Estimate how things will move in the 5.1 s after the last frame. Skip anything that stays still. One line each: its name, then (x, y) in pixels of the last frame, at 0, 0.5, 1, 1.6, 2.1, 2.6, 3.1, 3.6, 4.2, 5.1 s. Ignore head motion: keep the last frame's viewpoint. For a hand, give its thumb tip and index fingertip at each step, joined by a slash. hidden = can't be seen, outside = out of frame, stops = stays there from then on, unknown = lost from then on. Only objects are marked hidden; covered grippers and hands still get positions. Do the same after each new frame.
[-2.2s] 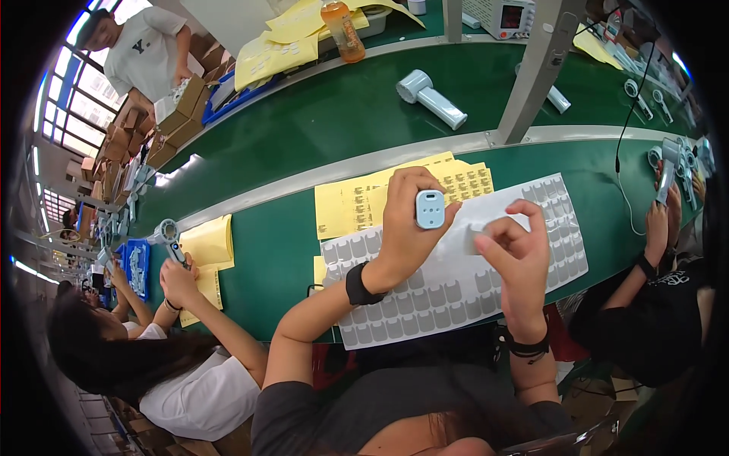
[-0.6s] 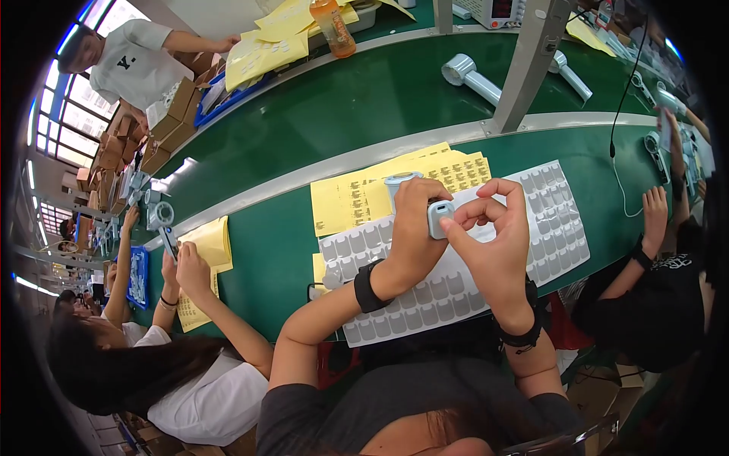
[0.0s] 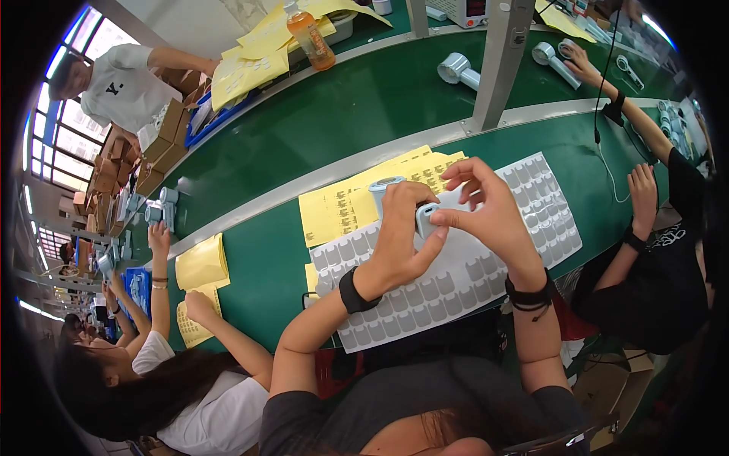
light blue handheld fan: (410, 207) (412, 206) (324, 131) (359, 112) stops
light blue handheld fan: hidden hidden (189, 189) (189, 189) (189, 189) (189, 189) (204, 182) (242, 166) (398, 194) (402, 201)
small gray sticker: hidden hidden hidden hidden (527, 200) (530, 196) (535, 192) (533, 191) (455, 222) (424, 218)
left hand: (439, 232)/(432, 201) (433, 231)/(427, 200) (354, 156)/(354, 135) (454, 263)/(490, 214) (529, 398)/(580, 432) (353, 194)/(338, 124) (209, 201)/(193, 208) (239, 140)/(228, 151) (429, 204)/(409, 176) (427, 219)/(426, 191)
right hand: (436, 219)/(446, 176) (476, 183)/(467, 182) (535, 212)/(530, 200) (533, 198)/(527, 186) (527, 199)/(530, 195) (535, 194)/(539, 191) (537, 191)/(550, 180) (538, 189)/(551, 178) (460, 218)/(479, 187) (428, 215)/(454, 183)

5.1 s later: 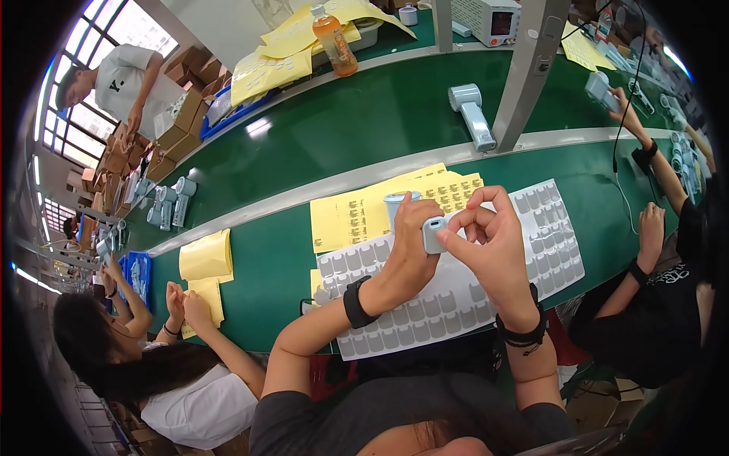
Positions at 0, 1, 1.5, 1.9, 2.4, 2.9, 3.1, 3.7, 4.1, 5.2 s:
light blue handheld fan: (419, 222) (429, 226) (461, 233) (420, 165) (362, 132) (357, 127) stops
light blue handheld fan: (182, 201) (182, 201) (182, 201) (182, 201) (182, 201) (182, 201) (182, 201) (231, 170) (243, 163) (426, 226)
small gray sticker: hidden hidden hidden hidden hidden hidden (522, 278) (522, 277) (524, 268) (441, 242)
left hand: (437, 237)/(440, 211) (446, 249)/(445, 218) (441, 248)/(438, 215) (400, 188)/(399, 159) (346, 166)/(359, 142) (339, 176)/(333, 145) (343, 177)/(340, 151) (232, 192)/(214, 192) (264, 153)/(249, 148) (449, 245)/(435, 223)
right hand: (440, 234)/(469, 205) (448, 245)/(463, 210) (457, 212)/(448, 200) (519, 258)/(520, 245) (531, 271)/(524, 262) (528, 279)/(525, 270) (522, 280)/(527, 275) (526, 278)/(533, 273) (527, 272)/(538, 264) (451, 243)/(484, 224)

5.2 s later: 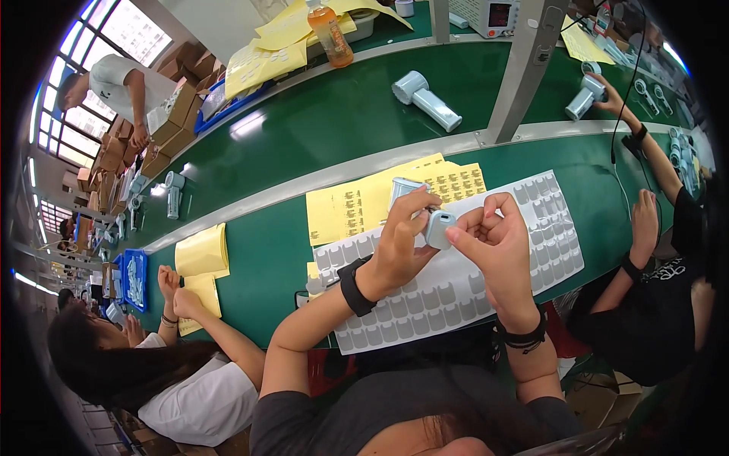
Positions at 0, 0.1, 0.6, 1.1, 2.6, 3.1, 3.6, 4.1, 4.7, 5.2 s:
light blue handheld fan: (426, 212) (426, 212) (431, 207) (434, 206) (487, 210) (485, 215) (394, 129) (362, 112) stops
light blue handheld fan: (173, 194) (173, 194) (173, 194) (173, 194) (173, 194) (173, 194) (173, 194) (173, 194) (241, 145) (325, 146)
small gray sticker: (440, 231) (440, 232) (440, 231) (440, 232) (431, 215) (433, 222) hidden hidden hidden hidden
left hand: (447, 235)/(433, 212) (447, 236)/(433, 213) (448, 237)/(434, 214) (449, 236)/(434, 214) (440, 228)/(429, 193) (436, 233)/(431, 201) (391, 161)/(394, 139) (321, 142)/(311, 120) (249, 168)/(236, 168) (350, 141)/(328, 124)
right hand: (450, 233)/(483, 213) (450, 234)/(483, 214) (450, 233)/(483, 214) (449, 233)/(482, 213) (444, 208)/(447, 198) (451, 201)/(448, 205) (521, 241)/(519, 231) (522, 268)/(514, 264) (513, 274)/(513, 261) (514, 275)/(518, 272)

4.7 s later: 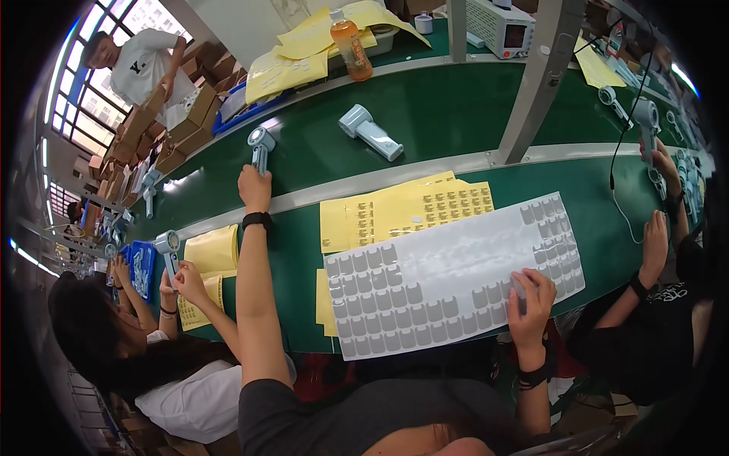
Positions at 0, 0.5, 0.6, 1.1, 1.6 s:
light blue handheld fan: (261, 150) (356, 169) (415, 194) (469, 224) (465, 223)
small gray sticker: hidden (514, 293) (518, 288) (471, 248) (461, 243)
left hand: (265, 172)/(252, 172) (367, 156)/(348, 137) (429, 200)/(404, 170) (459, 248)/(453, 214) (461, 247)/(454, 214)
right hand: (516, 293)/(517, 280) (517, 293)/(520, 291) (517, 290)/(522, 287) (477, 245)/(499, 221) (467, 240)/(498, 216)

